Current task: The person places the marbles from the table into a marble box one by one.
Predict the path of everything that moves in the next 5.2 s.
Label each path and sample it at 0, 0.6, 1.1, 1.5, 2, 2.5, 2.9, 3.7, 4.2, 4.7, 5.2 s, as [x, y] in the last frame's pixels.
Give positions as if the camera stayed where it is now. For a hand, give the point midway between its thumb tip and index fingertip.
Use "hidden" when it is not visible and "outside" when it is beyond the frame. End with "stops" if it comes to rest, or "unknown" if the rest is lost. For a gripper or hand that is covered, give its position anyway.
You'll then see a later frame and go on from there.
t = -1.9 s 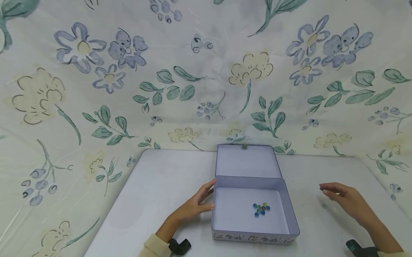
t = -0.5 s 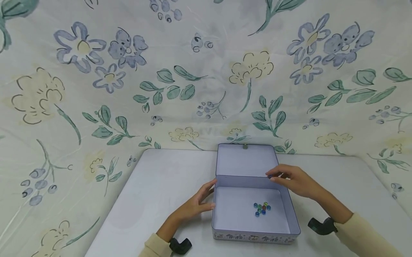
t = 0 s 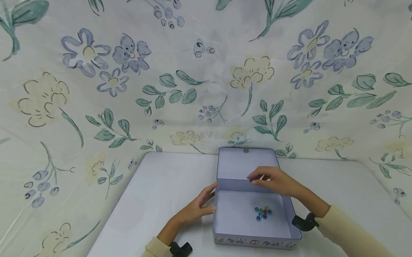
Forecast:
blue glass marble: [250, 181] [234, 183] [226, 189] [223, 196] [224, 202] hidden hidden hidden [256, 213] stops
right hand: [239, 180] [222, 184] [215, 189] [213, 196] [213, 201] [215, 205] [216, 206] [216, 205] [214, 196] [234, 187] [264, 179]

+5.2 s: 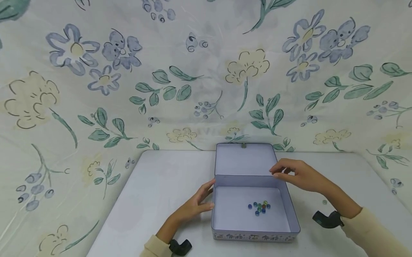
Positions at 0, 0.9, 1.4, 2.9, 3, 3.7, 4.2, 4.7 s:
pale green glass marble: [324, 202] [324, 202] [324, 202] [322, 202] [322, 202] [323, 196] [321, 193] [309, 186]
right hand: [262, 174] [300, 178] [312, 185] [307, 200] [307, 201] [309, 195] [307, 192] [296, 184]

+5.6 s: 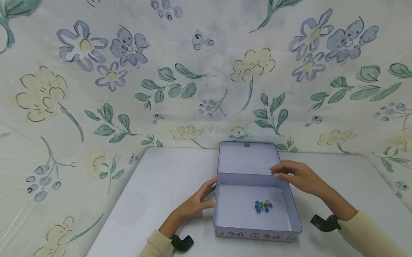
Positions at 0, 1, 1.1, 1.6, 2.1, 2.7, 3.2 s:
pale green glass marble: [273, 173] [240, 177] [238, 179] [235, 188] [236, 194] hidden hidden
right hand: [262, 172] [228, 177] [226, 179] [224, 188] [225, 193] [230, 200] [230, 200]

